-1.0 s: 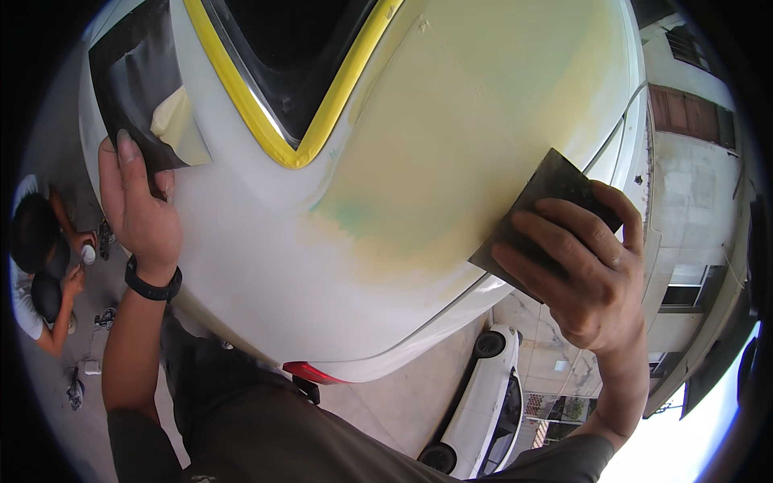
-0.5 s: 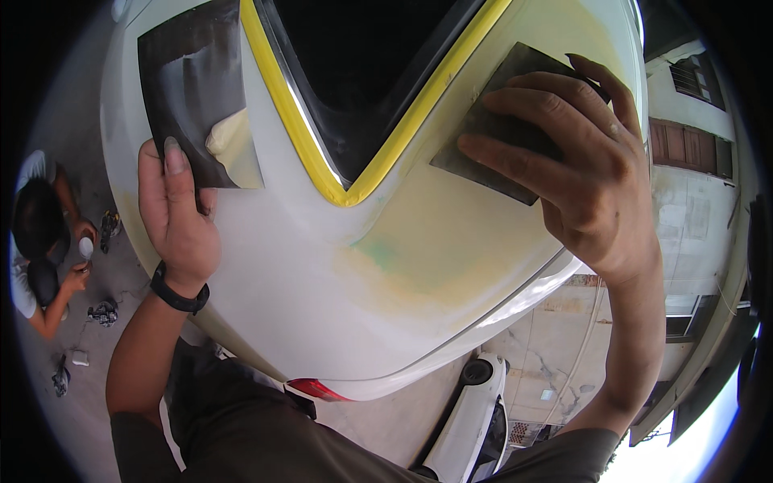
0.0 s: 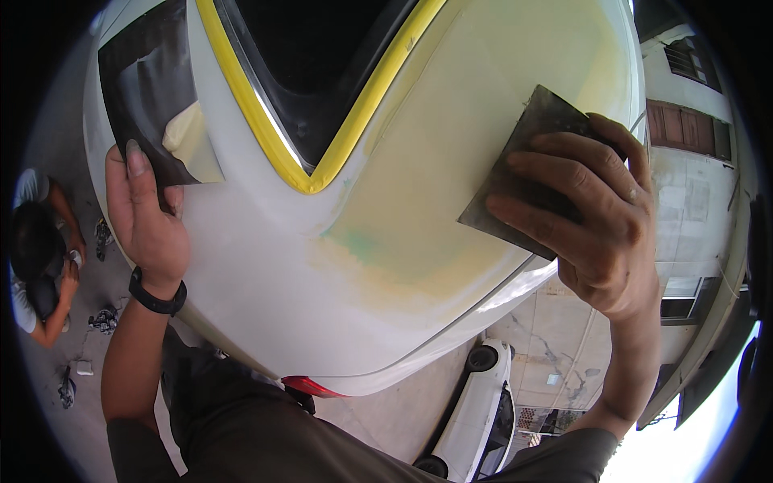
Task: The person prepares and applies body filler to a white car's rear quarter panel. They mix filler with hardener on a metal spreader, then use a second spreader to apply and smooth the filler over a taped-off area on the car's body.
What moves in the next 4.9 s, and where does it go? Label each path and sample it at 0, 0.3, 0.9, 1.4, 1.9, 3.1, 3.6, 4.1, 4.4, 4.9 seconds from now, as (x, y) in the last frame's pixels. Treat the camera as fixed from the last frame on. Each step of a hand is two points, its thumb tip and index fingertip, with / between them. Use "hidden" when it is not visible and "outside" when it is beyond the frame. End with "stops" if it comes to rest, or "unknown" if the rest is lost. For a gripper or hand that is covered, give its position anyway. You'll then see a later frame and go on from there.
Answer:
long metal spreader with filler blob: (157, 99) (160, 90) (392, 289) (437, 178) outside hidden hidden hidden hidden hidden
wide dark flat spreader: (537, 173) (579, 221) (441, 437) (509, 321) (536, 78) (602, 134) (513, 53) (609, 195) (568, 40) (531, 42)
left hand: (131, 154)/(159, 149) (137, 146)/(156, 147) (258, 353)/(326, 260) (309, 272)/(351, 177) unknown
right hand: (558, 220)/(512, 205) (572, 267)/(559, 241) (409, 437)/outside (470, 378)/(438, 364) (545, 129)/(500, 99) (580, 193)/(570, 147) (530, 99)/(491, 78) (591, 234)/(583, 208) (583, 85)/(547, 56) (554, 80)/(515, 66)

